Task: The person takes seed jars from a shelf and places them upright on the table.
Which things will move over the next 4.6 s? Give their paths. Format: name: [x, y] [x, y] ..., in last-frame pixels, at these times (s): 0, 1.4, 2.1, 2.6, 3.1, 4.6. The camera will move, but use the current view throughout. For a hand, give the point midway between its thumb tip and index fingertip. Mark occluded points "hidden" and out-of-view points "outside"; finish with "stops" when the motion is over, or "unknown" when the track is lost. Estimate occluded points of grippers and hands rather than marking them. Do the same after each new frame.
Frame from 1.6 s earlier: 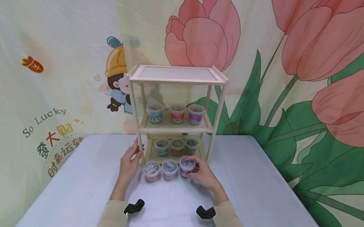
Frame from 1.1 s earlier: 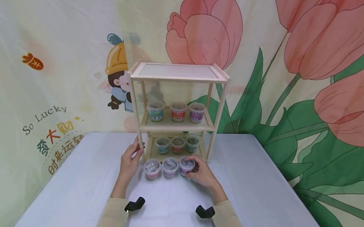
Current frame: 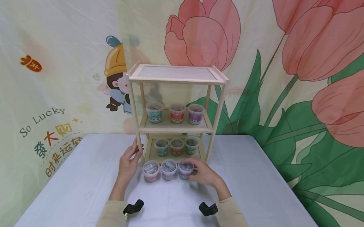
seed jar with teal label: [155, 113] [155, 113] [152, 113] [152, 114] [151, 116] [193, 132]
right hand: [184, 171] [156, 118] [149, 112] [148, 113] [147, 115] [190, 135]

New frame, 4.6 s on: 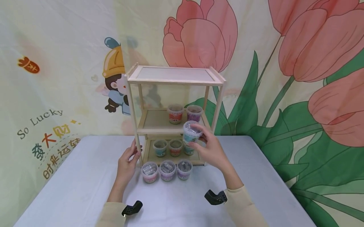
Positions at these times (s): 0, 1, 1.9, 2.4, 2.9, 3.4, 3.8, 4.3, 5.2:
seed jar with teal label: [192, 132] [203, 154] [202, 164] [200, 167] [200, 167] [199, 168] [196, 170] stops
right hand: [189, 135] [201, 156] [200, 166] [199, 170] [198, 171] [199, 170] [202, 169] [195, 150] [174, 119]

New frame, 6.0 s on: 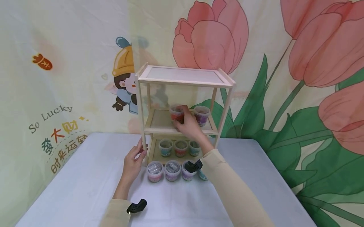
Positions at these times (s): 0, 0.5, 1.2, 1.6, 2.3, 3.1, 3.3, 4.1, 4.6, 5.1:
seed jar with red label: [177, 114] [176, 116] [182, 121] [195, 124] [218, 139] [228, 157] [229, 159] [226, 166] [225, 169] [224, 170]
right hand: [174, 114] [172, 116] [178, 123] [191, 127] [214, 141] [224, 158] [224, 160] [222, 168] [220, 171] [220, 173]

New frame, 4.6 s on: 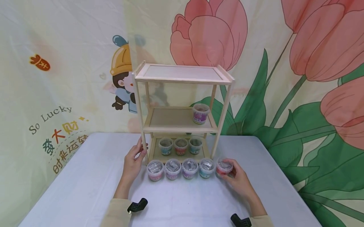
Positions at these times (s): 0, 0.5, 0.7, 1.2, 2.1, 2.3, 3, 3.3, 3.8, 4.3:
seed jar with purple label: [200, 113] [200, 113] [200, 113] [200, 113] [200, 113] [200, 113] [200, 114] [200, 114] [195, 113] [182, 121]
right hand: [221, 169] [220, 171] [220, 171] [221, 170] [205, 133] [202, 124] [197, 112] [195, 113] [190, 113] [178, 123]

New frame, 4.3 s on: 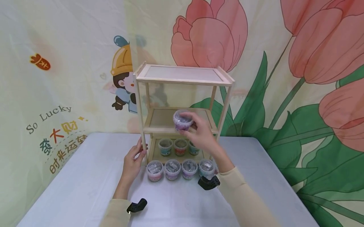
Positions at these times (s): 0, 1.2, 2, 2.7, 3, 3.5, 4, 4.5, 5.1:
seed jar with purple label: [183, 121] [170, 165] [167, 175] [164, 183] [163, 185] stops
right hand: [179, 124] [165, 169] [162, 181] [160, 186] [159, 189] [160, 191] [164, 190] [172, 165] [163, 142]

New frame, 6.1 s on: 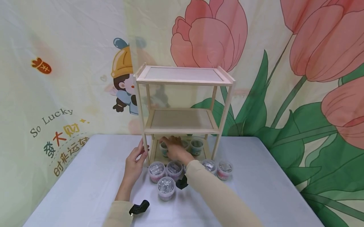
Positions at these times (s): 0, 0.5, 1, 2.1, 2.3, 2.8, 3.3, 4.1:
seed jar with teal label: [164, 148] [165, 145] [171, 148] [194, 166] [194, 171] [191, 180] [187, 184] [185, 187]
right hand: [161, 148] [161, 145] [166, 149] [189, 169] [189, 175] [186, 183] [183, 189] [182, 191]

